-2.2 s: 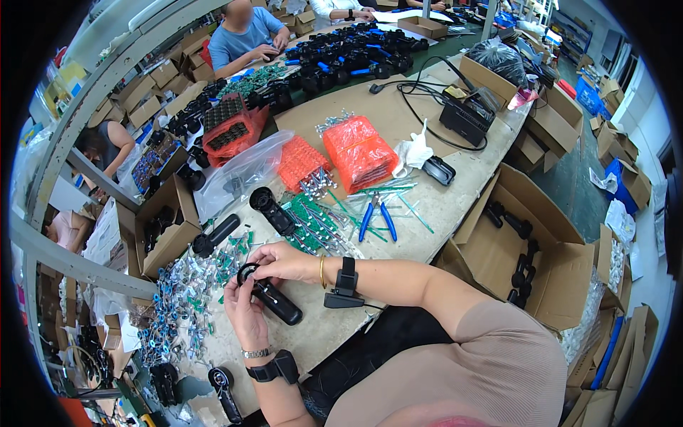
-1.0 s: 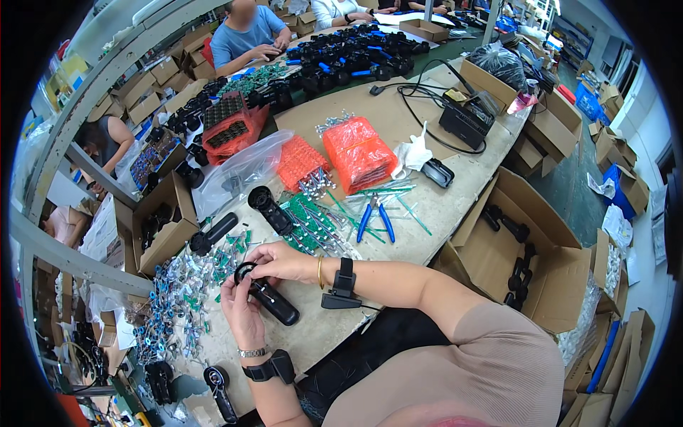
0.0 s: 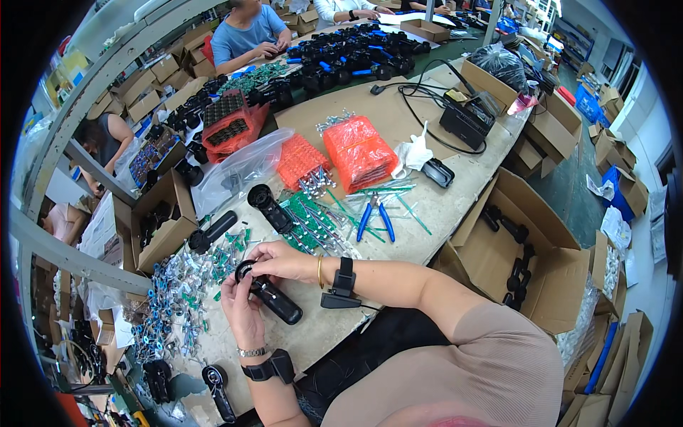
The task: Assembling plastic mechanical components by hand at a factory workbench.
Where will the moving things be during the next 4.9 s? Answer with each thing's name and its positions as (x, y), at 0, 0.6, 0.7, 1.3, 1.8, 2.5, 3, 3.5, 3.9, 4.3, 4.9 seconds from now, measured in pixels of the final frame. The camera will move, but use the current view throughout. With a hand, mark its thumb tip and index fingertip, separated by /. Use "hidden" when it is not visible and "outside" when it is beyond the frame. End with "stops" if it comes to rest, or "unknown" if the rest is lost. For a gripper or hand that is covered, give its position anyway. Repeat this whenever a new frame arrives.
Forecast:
black plastic handheld fan housing: (269, 294) (262, 289) (261, 289) (257, 284) (199, 341) (190, 379) stops
left hand: (245, 276)/(238, 272) (242, 274)/(237, 268) (241, 275)/(236, 268) (241, 264)/(238, 260) (179, 318)/(174, 312) (175, 366)/(177, 366) (181, 328)/(176, 321) (246, 288)/(240, 280) (240, 279)/(236, 278) (225, 269)/(228, 266) (214, 273)/(217, 266)
right hand: (250, 270)/(249, 266) (248, 267)/(246, 256) (248, 267)/(246, 255) (250, 249)/(246, 251) (248, 248)/(245, 248) (247, 261)/(244, 259) (247, 256)/(244, 255) (246, 262)/(246, 260) (244, 263)/(243, 261) (244, 265)/(243, 261) (244, 257)/(246, 256)

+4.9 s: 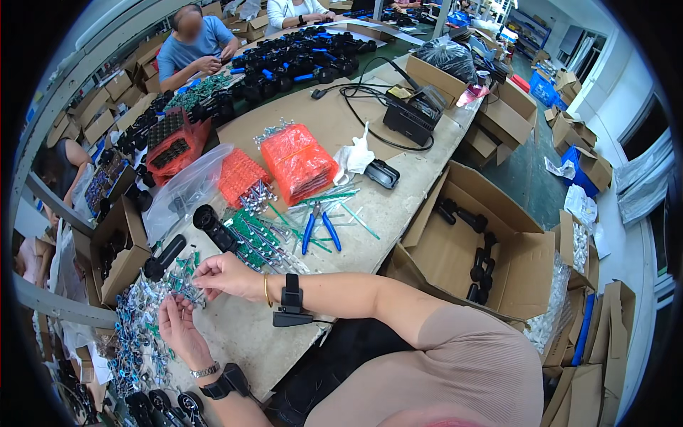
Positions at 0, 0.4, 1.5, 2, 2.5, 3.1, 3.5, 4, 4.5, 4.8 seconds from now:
black plastic handheld fan housing: (164, 257) (164, 257) (162, 262) (141, 259) (160, 307) (190, 306) (183, 306) (172, 304) stops
small green circuit board with wire: (192, 281) (195, 278) (196, 263) (203, 244) (197, 248) (196, 266) stops
left hand: (170, 301)/(172, 294) (185, 301)/(185, 300) (156, 272)/(145, 258) (151, 278)/(138, 271) (173, 296)/(171, 282) (205, 296)/(188, 279) (186, 296)/(186, 277) (168, 300)/(175, 293) (172, 296)/(179, 290) (175, 296)/(181, 291)
right hand: (196, 282)/(197, 281) (198, 278)/(197, 279) (197, 265)/(197, 264) (201, 247)/(200, 243) (205, 246)/(200, 240) (202, 265)/(196, 260) (198, 272)/(191, 266) stops

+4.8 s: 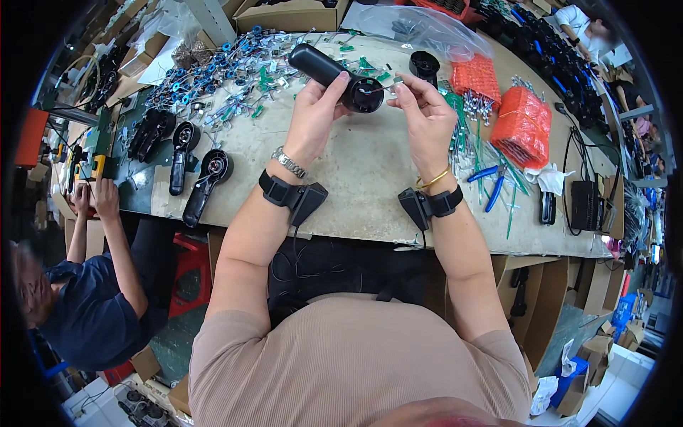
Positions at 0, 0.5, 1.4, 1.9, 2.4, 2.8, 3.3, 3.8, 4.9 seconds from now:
black plastic handheld fan housing: (335, 78) (330, 84) (331, 80) (344, 77) (349, 76) (370, 111) (370, 121) (362, 119) (387, 109)
small green circuit board with wire: (396, 83) (376, 85) (367, 89) (378, 94) (376, 94) (375, 93) (373, 93) (368, 90) hidden
left hand: (342, 75)/(348, 78) (345, 98)/(343, 86) (349, 96)/(344, 76) (366, 100)/(355, 79) (368, 101)/(358, 76) (365, 113)/(376, 99) (366, 111)/(375, 103) (365, 106)/(365, 97) (386, 108)/(384, 98)
right hand: (400, 88)/(398, 74) (374, 94)/(374, 83) (371, 97)/(369, 90) (382, 96)/(382, 91) (382, 96)/(381, 94) (393, 92)/(386, 90) (382, 93)/(381, 86) (378, 93)/(378, 83) (405, 91)/(403, 83)

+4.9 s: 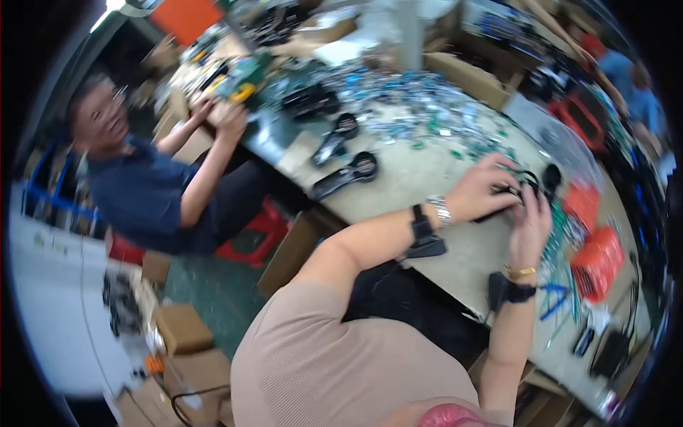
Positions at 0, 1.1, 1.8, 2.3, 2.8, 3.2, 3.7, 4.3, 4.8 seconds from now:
black plastic handheld fan housing: (510, 199) (511, 187) (510, 189) (511, 197) (508, 195) (501, 194) (494, 193) stops
small ring-shaped circuit board with wire: hidden hidden hidden hidden hidden hidden (488, 146) (499, 165) (494, 149)
left hand: (511, 198)/(513, 189) (506, 182)/(509, 175) (504, 192)/(509, 185) (504, 194)/(508, 190) (482, 145)/(482, 133) (427, 112)/(420, 101) (489, 153)/(491, 135) (500, 173)/(504, 155) (493, 156)/(493, 142)

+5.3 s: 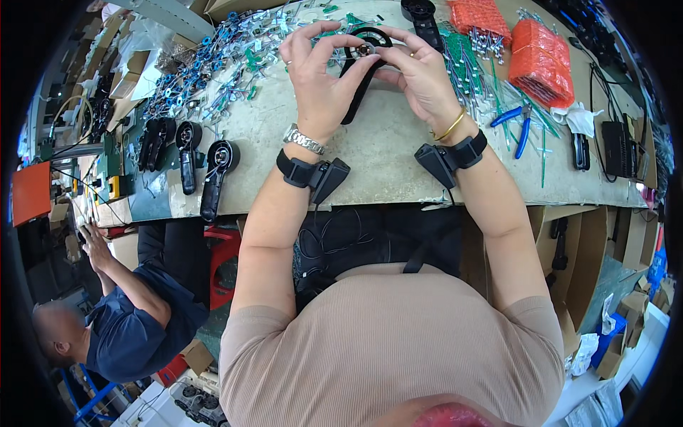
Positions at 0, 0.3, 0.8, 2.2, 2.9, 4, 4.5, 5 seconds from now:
black plastic handheld fan housing: (360, 74) (355, 74) (357, 74) (363, 75) (363, 79) (320, 72) (160, 172) (173, 187)
small ring-shaped circuit board with wire: (363, 49) (358, 48) (365, 44) (363, 45) (362, 48) (327, 35) (158, 133) hidden
left hand: (370, 59)/(360, 45) (365, 57)/(353, 45) (342, 39)/(335, 26) (355, 49)/(345, 34) (356, 50)/(344, 38) (323, 39)/(308, 27) (156, 137)/(146, 129) (163, 164)/(164, 162)
right hand: (383, 47)/(378, 32) (380, 46)/(371, 30) (381, 44)/(377, 30) (377, 46)/(375, 31) (373, 48)/(374, 35) (385, 38)/(378, 29) (379, 44)/(372, 35) (372, 48)/(364, 41)

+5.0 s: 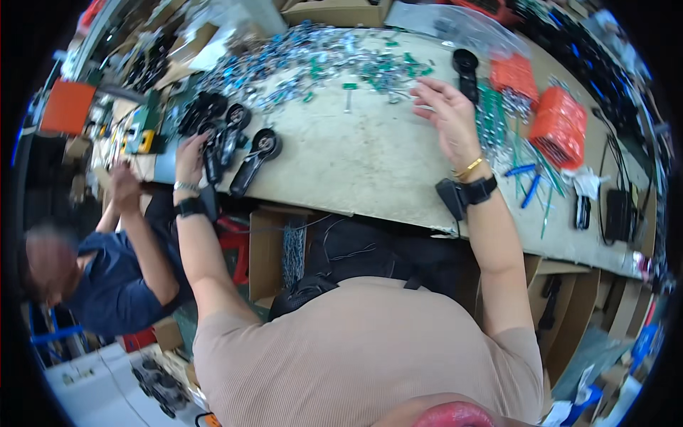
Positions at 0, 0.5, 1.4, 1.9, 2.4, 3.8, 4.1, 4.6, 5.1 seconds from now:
black plastic handheld fan housing: (211, 156) (225, 137) (225, 137) (225, 137) (225, 137) (225, 137) hidden hidden hidden
black plastic handheld fan housing: (466, 74) (466, 74) (466, 74) (466, 74) (466, 74) (468, 71) (462, 65) (447, 93) (386, 72)
small green circuit board with wire: (349, 86) (349, 86) (380, 88) (425, 84) (431, 82) (499, 79) (498, 79) (486, 80) (454, 80)
left hand: (205, 134)/(206, 132) (198, 105)/(193, 95) (376, 88)/(377, 84) (401, 102)/(402, 98) (393, 93)/(395, 89) (476, 90)/(461, 65) (470, 80)/(450, 58) (432, 84)/(452, 98) (396, 70)/(407, 73)
right hand: (424, 88)/(418, 81) (431, 86)/(425, 81) (420, 91)/(415, 82) (432, 88)/(430, 78) (434, 87)/(431, 80) (507, 79)/(507, 79) (504, 78)/(505, 76) (486, 77)/(489, 74) (460, 80)/(465, 76)

